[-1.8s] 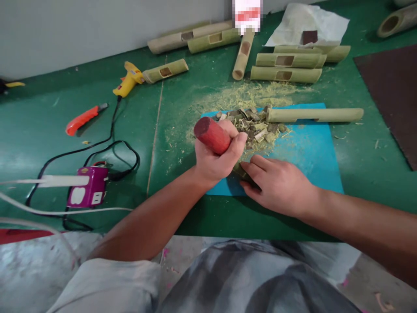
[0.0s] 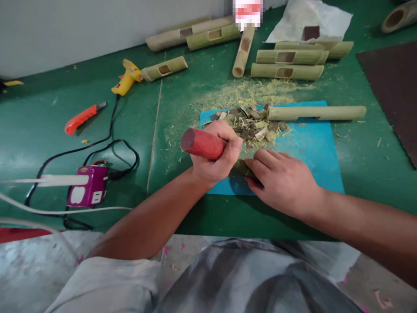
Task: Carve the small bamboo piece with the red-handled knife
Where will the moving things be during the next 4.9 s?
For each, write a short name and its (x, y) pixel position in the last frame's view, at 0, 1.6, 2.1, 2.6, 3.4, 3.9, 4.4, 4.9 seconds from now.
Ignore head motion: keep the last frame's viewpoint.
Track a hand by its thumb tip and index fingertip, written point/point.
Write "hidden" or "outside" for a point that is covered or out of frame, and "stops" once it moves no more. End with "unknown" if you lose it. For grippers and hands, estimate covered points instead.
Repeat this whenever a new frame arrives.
red-handled carving knife: (211, 147) hidden (214, 149) (209, 150) (201, 139) (216, 159) (219, 162) (219, 167)
small dark green bamboo piece: (244, 169) (246, 171) (246, 171) (246, 172) (250, 163) (256, 164) stops
right hand: (248, 170)/(249, 172) (248, 172)/(249, 173) (249, 171)/(249, 174) (248, 171)/(248, 173) (254, 166)/(248, 159) (255, 167)/(247, 163) stops

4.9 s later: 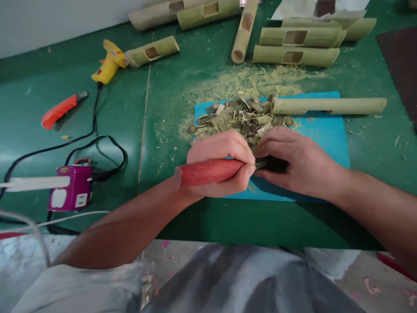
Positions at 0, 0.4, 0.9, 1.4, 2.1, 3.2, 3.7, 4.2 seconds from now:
red-handled carving knife: (216, 170) (202, 164) (216, 165) (202, 165) (190, 160) (208, 168) (211, 170) (195, 170)
left hand: (255, 168)/(255, 172) (249, 160)/(245, 164) (256, 169)/(255, 167) (242, 156)/(236, 168) (232, 154)/(224, 163) (253, 172)/(251, 169) (251, 168)/(251, 171) (248, 166)/(236, 170)

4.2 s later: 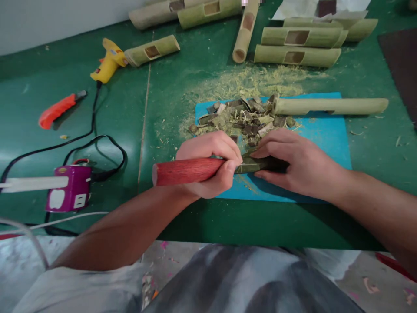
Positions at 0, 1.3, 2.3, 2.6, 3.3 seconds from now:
left hand: (252, 166)/(239, 170) (246, 164)/(237, 170) (241, 162)/(238, 166) (243, 161)/(240, 165) (245, 165)/(241, 169)

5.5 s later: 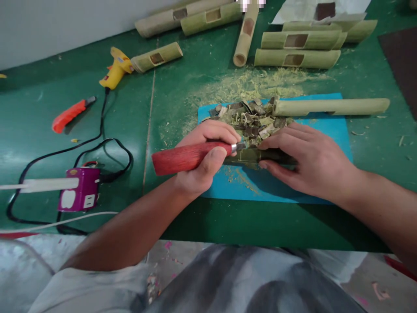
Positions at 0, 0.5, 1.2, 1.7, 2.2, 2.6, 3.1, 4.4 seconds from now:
red-handled carving knife: (197, 155) (203, 156) (213, 169) (217, 168) (218, 166) (218, 166) (220, 167) (210, 170)
left hand: (233, 153)/(238, 144) (237, 156)/(239, 151) (251, 185)/(253, 167) (257, 178)/(257, 167) (254, 171)/(259, 167) (254, 169)/(257, 166) (258, 166)/(259, 167) (247, 161)/(244, 168)
right hand: (262, 160)/(255, 153) (261, 162)/(253, 150) (264, 163)/(253, 160) (265, 164)/(257, 162) (263, 163)/(258, 160) (263, 163)/(257, 161) (263, 163)/(259, 164) (261, 164)/(261, 162)

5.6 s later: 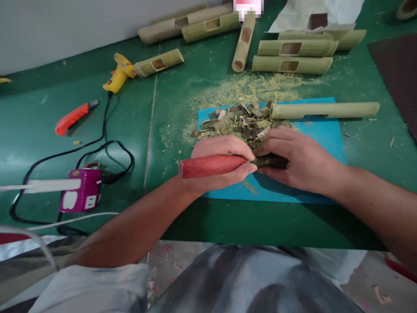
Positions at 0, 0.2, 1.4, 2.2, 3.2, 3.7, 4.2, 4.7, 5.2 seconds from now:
red-handled carving knife: (218, 165) (218, 165) (195, 162) (217, 162) (202, 167) (203, 156) (217, 162) (200, 167) (194, 161)
left hand: (256, 166)/(254, 165) (255, 167)/(254, 165) (234, 154)/(228, 165) (251, 169)/(253, 163) (242, 158)/(238, 168) (241, 150)/(240, 158) (255, 168)/(254, 164) (242, 158)/(235, 168) (234, 154)/(232, 161)

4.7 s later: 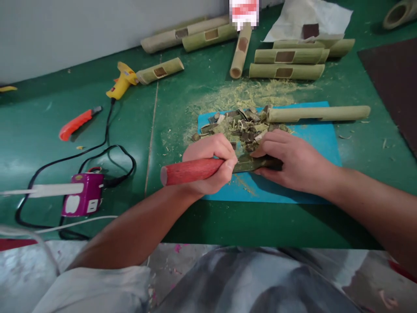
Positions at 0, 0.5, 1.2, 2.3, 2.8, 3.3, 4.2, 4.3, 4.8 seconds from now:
red-handled carving knife: (200, 170) (194, 164) (194, 162) (216, 164) (198, 163) (216, 162) (199, 161) (203, 160) (192, 155)
left hand: (240, 160)/(234, 170) (232, 156)/(230, 163) (232, 154)/(231, 163) (255, 176)/(251, 165) (236, 153)/(236, 163) (256, 168)/(250, 166) (237, 151)/(234, 161) (242, 153)/(236, 164) (230, 146)/(226, 161)

